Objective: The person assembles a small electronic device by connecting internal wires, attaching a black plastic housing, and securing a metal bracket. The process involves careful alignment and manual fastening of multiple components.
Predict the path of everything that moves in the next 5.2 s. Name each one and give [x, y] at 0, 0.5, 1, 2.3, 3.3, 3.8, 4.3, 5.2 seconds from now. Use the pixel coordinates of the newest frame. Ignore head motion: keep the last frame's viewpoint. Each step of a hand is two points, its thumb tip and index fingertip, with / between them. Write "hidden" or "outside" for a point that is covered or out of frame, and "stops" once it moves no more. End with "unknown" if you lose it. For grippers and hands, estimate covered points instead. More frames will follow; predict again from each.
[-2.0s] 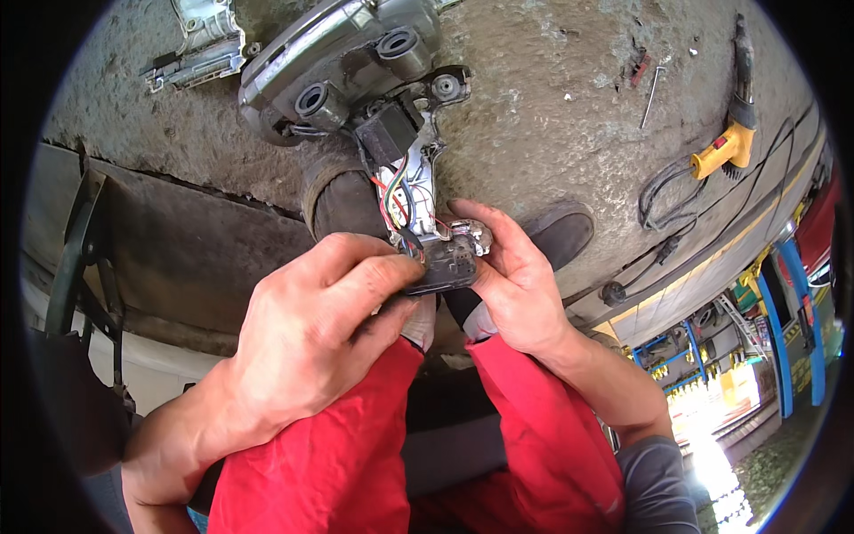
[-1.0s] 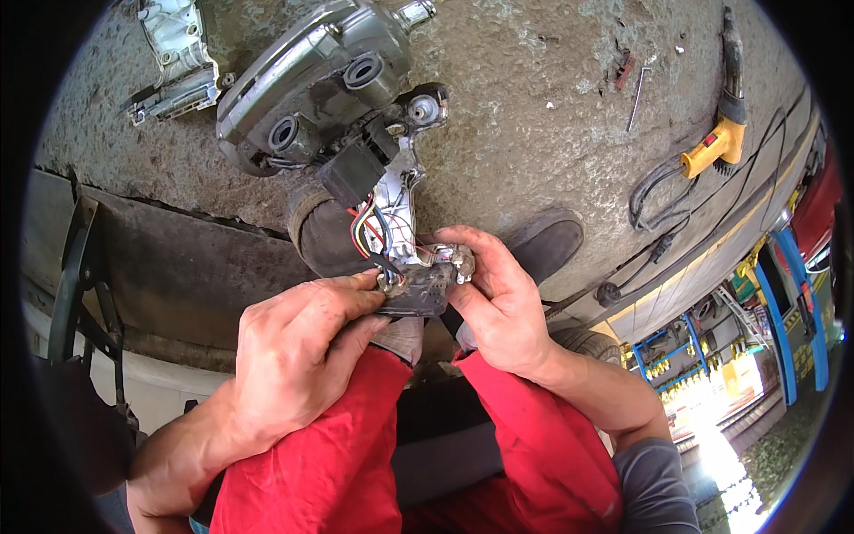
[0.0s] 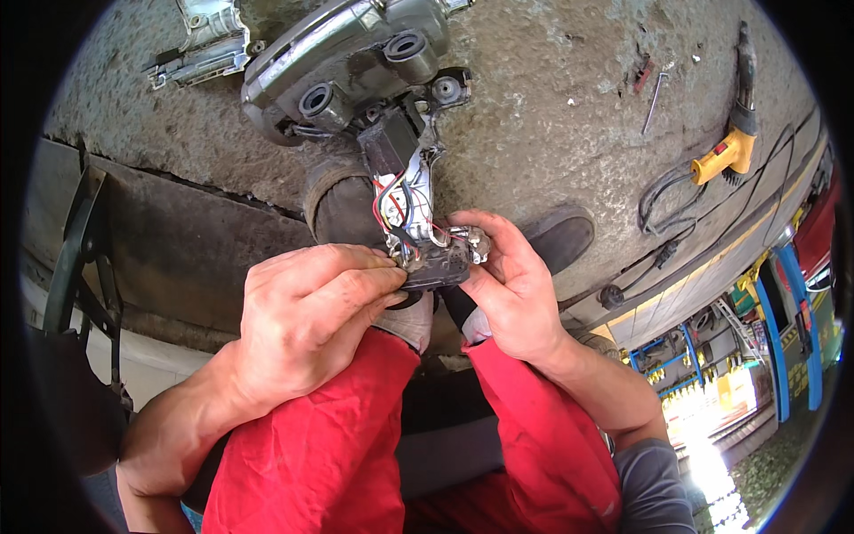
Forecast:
metal bracket with wires and black plastic modules: [412, 204] [406, 200] [401, 192] [405, 200] [404, 198] [397, 195] [402, 192] [406, 191]
left hand: [382, 298]/[394, 277] [372, 290]/[389, 267] [390, 293]/[414, 259] [386, 306]/[401, 280] [387, 303]/[404, 274] [378, 295]/[393, 267] [384, 291]/[401, 264] [390, 289]/[407, 260]

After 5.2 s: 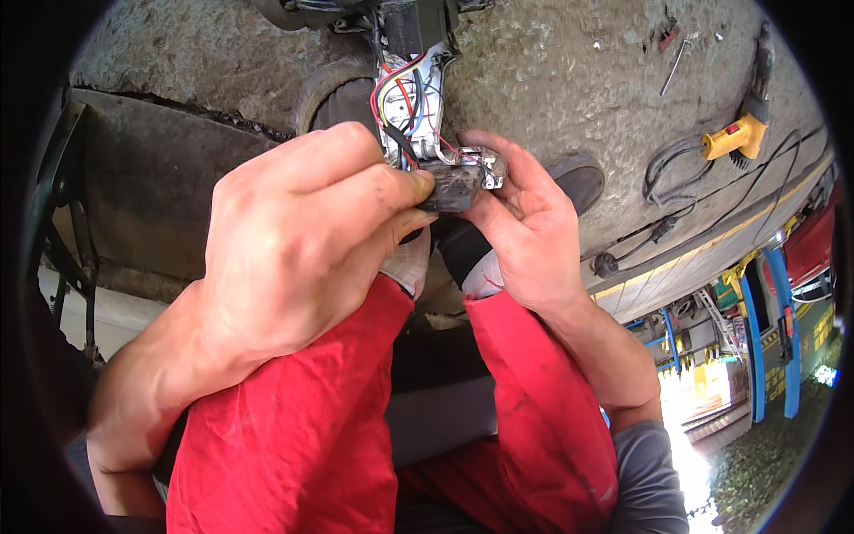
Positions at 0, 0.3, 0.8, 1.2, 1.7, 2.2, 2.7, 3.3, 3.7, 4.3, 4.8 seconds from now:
metal bracket with wires and black plastic modules: [416, 107] [420, 104] [427, 104] [425, 107] [427, 102] [457, 163] [459, 165] [454, 162] [457, 162] [452, 150] [420, 108]
left hand: [390, 215]/[415, 177] [403, 217]/[429, 184] [402, 222]/[422, 186] [391, 226]/[410, 190] [400, 237]/[422, 184] [421, 127]/[439, 102] [429, 137]/[446, 115] [435, 126]/[472, 108] [440, 131]/[486, 105] [422, 143]/[468, 118] [326, 136]/[350, 122]
right hand: [465, 189]/[461, 135] [462, 189]/[462, 133] [464, 189]/[464, 134] [466, 188]/[465, 133] [437, 216]/[471, 131] [426, 205]/[482, 126] [424, 206]/[484, 131] [431, 202]/[488, 133] [434, 199]/[486, 132] [439, 191]/[475, 135] [431, 188]/[463, 132]

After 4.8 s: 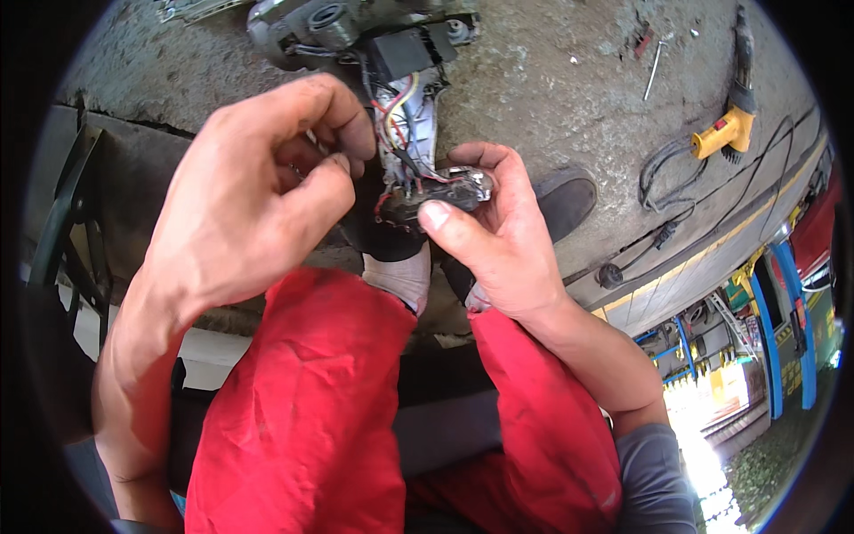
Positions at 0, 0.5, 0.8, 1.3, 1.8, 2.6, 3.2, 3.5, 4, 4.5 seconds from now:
metal bracket with wires and black plastic modules: [411, 138] [415, 137] [412, 138] [415, 147] [430, 143] [466, 116] [530, 102] [513, 103] [501, 108] [479, 117]
left hand: [328, 166]/[349, 153] [376, 228]/[371, 203] [380, 207]/[368, 210] [384, 199]/[365, 193] [390, 187]/[380, 180] [437, 173]/[431, 145] [526, 162]/[515, 139] [527, 168]/[506, 162] [528, 181]/[497, 167] [485, 193]/[467, 163]
right hand: [424, 209]/[453, 156] [424, 203]/[443, 152] [419, 194]/[438, 152] [432, 185]/[443, 137] [480, 216]/[468, 132] [480, 202]/[518, 112] [568, 175]/[585, 143] [569, 172]/[578, 146] [569, 174]/[568, 154] [525, 192]/[558, 140]

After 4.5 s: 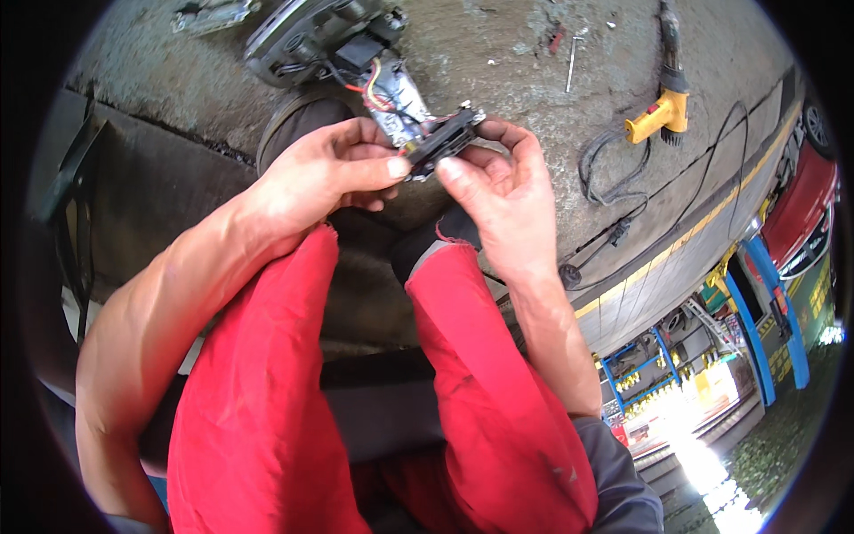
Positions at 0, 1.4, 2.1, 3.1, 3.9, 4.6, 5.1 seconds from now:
left hand: [409, 165]/[401, 151] [320, 111]/[379, 148] [346, 126]/[411, 139] [322, 116]/[398, 136] [336, 123]/[407, 151] [336, 111]/[402, 132] [377, 153]/[411, 176]
right hand: [445, 164]/[477, 125] [383, 204]/[451, 89] [377, 217]/[458, 87] [378, 207]/[455, 85] [394, 193]/[441, 91] [386, 193]/[448, 82] [409, 163]/[427, 128]

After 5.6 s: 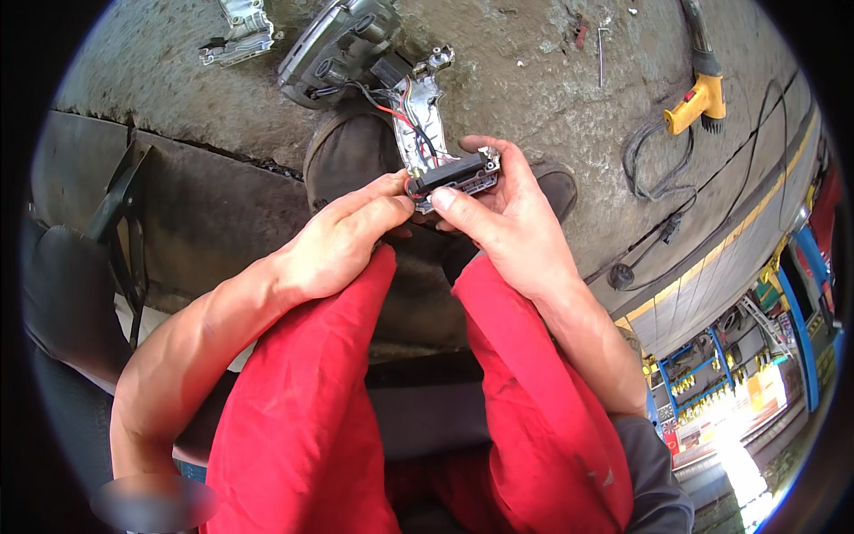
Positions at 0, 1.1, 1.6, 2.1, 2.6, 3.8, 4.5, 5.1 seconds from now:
metal bracket with wires and black plastic modules: [427, 136] [425, 136] [425, 136] [428, 131] [434, 123] [396, 23] [397, 47] [395, 57]
large gray housing with two round sockets: [338, 48] [338, 48] [338, 48] [338, 48] [344, 47] outside outside outside
left hand: [407, 200]/[428, 183] [412, 197]/[413, 176] [412, 200]/[407, 172] [311, 115]/[279, 43] [334, 104]/outside outside [345, 97]/[357, 89] [346, 103]/[365, 96]
right hand: [441, 191]/[462, 148] [446, 193]/[449, 146] [438, 186]/[450, 148] [441, 177]/[460, 146] [431, 187]/[460, 150] [398, 72]/[416, 56] [400, 90]/[408, 68] [392, 105]/[417, 54]

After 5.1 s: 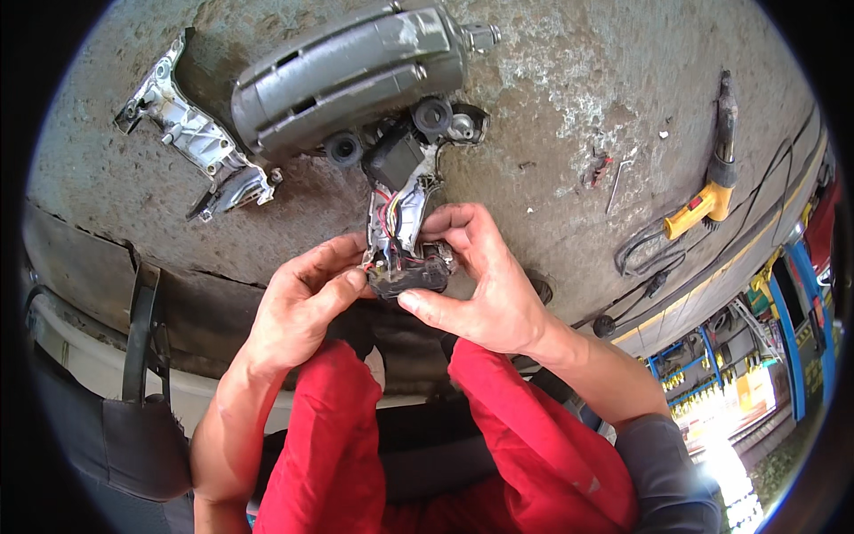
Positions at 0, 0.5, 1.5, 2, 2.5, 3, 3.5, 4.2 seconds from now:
metal bracket with wires and black plastic modules: [403, 214] [398, 216] [402, 212] [403, 236] [395, 225] [394, 211] [400, 204] [413, 187]
left hand: [359, 273]/[373, 238] [346, 272]/[371, 240] [348, 299]/[374, 236] [316, 289]/[353, 232] [335, 292]/[353, 230] [340, 297]/[361, 235] [343, 291]/[358, 236] [346, 253]/[361, 218]
right hand: [406, 300]/[427, 222] [388, 317]/[425, 221] [417, 318]/[388, 263] [389, 318]/[367, 274] [400, 316]/[369, 263] [398, 318]/[365, 268] [388, 321]/[363, 265] [384, 291]/[408, 237]

